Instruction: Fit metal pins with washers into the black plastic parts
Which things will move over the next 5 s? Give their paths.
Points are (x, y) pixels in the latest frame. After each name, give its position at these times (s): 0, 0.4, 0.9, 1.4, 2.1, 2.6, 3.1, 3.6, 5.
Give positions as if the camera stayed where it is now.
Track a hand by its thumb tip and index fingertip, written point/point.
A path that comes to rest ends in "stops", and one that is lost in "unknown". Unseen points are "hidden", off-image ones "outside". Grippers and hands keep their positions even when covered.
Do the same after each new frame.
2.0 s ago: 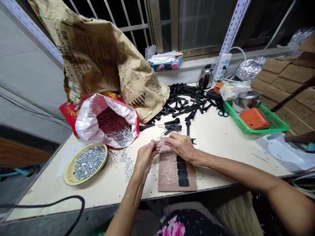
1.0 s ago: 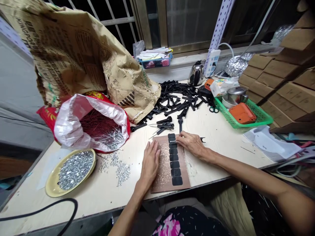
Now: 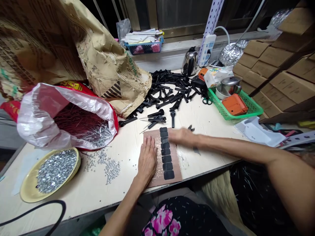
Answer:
black fork-ended plastic part with metal pin: (183, 134) (185, 140) (187, 144) hidden hidden (205, 140) stops
black plastic part with metal pin: hidden hidden hidden hidden (145, 121) (121, 149) (135, 145) (146, 140) (166, 147)
left hand: (157, 149)/(155, 138) (157, 149)/(155, 139) (156, 149)/(155, 139) (157, 150)/(155, 140) (107, 163)/(110, 159) (110, 155)/(114, 152) (119, 148)/(122, 144) (128, 149)/(130, 147) (147, 149)/(147, 151)
right hand: (172, 149)/(175, 151) (172, 148)/(175, 150) (172, 152)/(174, 154) (172, 133)/(173, 132) (144, 122)/(143, 121) (125, 149)/(122, 148) (132, 147)/(129, 145) (138, 146)/(137, 146) (155, 149)/(153, 147)

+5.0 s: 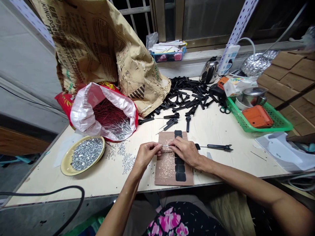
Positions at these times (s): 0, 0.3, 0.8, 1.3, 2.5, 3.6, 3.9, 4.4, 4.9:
black plastic part with metal pin: (184, 146) (195, 139) (199, 133) hidden hidden (207, 136) stops
black plastic part with metal pin: hidden hidden hidden hidden (171, 125) (162, 129) (160, 136) (168, 136) (172, 137)
left hand: (164, 145)/(163, 148) (164, 144)/(164, 139) (169, 150)/(168, 138) (169, 150)/(168, 139) (161, 154)/(163, 145) (128, 143)/(130, 144) (138, 141)/(139, 140) (143, 140)/(144, 140) (146, 141)/(147, 140)
right hand: (172, 147)/(169, 145) (182, 138)/(181, 138) (186, 143)/(186, 145) unknown

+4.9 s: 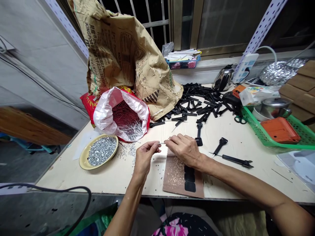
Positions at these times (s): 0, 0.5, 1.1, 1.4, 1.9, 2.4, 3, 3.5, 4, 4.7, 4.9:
black plastic part with metal pin: (184, 142) (182, 148) (186, 150) (200, 151) (208, 144) (205, 161) (207, 155) (211, 162) (216, 156) (224, 148) (227, 146)
black plastic part with metal pin: (180, 122) (180, 122) (180, 122) (180, 122) (180, 122) (180, 122) (180, 122) (180, 122) (180, 122) (183, 118) (182, 128)
left hand: (159, 143)/(159, 142) (163, 145)/(163, 145) (170, 147)/(170, 149) (180, 147)/(179, 145) (182, 156)/(179, 144) (181, 155)/(179, 144) (181, 155)/(178, 144) (179, 155)/(178, 145) (173, 157)/(174, 149) (140, 157)/(142, 156) (141, 156)/(142, 157)
right hand: (169, 145)/(168, 144) (170, 145)/(172, 150) (176, 150)/(171, 148) (192, 148)/(188, 146) (196, 145)/(195, 146) (196, 153)/(197, 159) (194, 153)/(195, 157) (201, 165)/(200, 167) (184, 131)/(181, 130) (177, 118)/(174, 116) (173, 129)/(170, 127)

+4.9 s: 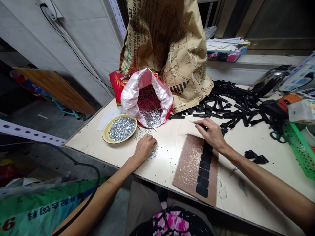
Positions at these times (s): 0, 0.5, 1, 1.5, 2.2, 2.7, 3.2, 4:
black plastic part with metal pin: (207, 127) (190, 142) (189, 144) (186, 147) (195, 146) (198, 146) (202, 149) (206, 149)
left hand: (156, 143)/(156, 145) (159, 144)/(159, 145) (160, 145)/(161, 144) (164, 142)/(165, 142) (174, 136)/(173, 136) (178, 137)/(175, 137) (180, 140)/(179, 138) (184, 146)/(182, 146)
right hand: (197, 126)/(194, 123) (183, 141)/(178, 138) (181, 143)/(176, 140) (179, 147)/(174, 143) (183, 143)/(177, 137) (185, 143)/(181, 139) (188, 144)/(185, 143) (191, 148)/(189, 149)

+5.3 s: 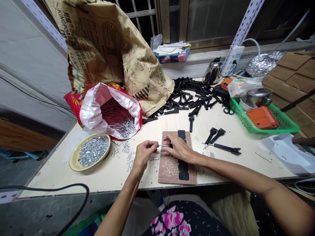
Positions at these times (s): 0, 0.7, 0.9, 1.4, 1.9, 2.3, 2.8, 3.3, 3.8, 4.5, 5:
black plastic part with metal pin: (175, 147) (186, 148) (188, 149) (189, 148) (192, 149) (194, 148) (194, 149) (195, 148) stops
left hand: (160, 144)/(159, 144) (168, 144)/(166, 146) (169, 145)/(167, 146) (172, 144)/(170, 147) (173, 145)/(170, 148) (174, 144)/(171, 147) (175, 143)/(172, 145) (175, 142)/(173, 145) (174, 140)/(174, 142) stops
right hand: (163, 149)/(164, 141) (176, 147)/(174, 147) (177, 147)/(175, 147) (178, 146)/(177, 149) (181, 146)/(180, 148) (179, 146)/(179, 146) (180, 145)/(180, 147) (181, 144)/(181, 145) (180, 142)/(180, 143) (180, 141)/(182, 148) (180, 142)/(180, 146)

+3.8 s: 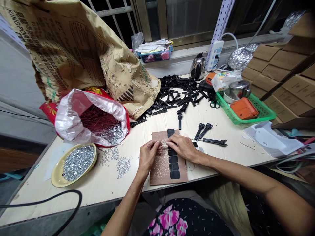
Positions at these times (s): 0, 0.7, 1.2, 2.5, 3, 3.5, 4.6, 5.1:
black plastic part with metal pin: (182, 144) (180, 145) (180, 146) (192, 151) (192, 148) (191, 148) (202, 131) (202, 131)
bunch of black plastic parts: hidden hidden hidden hidden hidden hidden (156, 119) (166, 118)
left hand: (161, 142)/(162, 144) (162, 142)/(162, 143) (162, 143)/(162, 143) (163, 145)/(161, 136) (163, 144)/(161, 136) (162, 145)/(161, 136) (165, 115)/(167, 116) (173, 114)/(173, 113)
right hand: (168, 143)/(168, 144) (167, 142)/(170, 148) (167, 143)/(169, 147) (179, 150)/(178, 154) (178, 147)/(179, 151) (179, 153)/(180, 154) (176, 112)/(171, 112) (174, 111)/(172, 112)

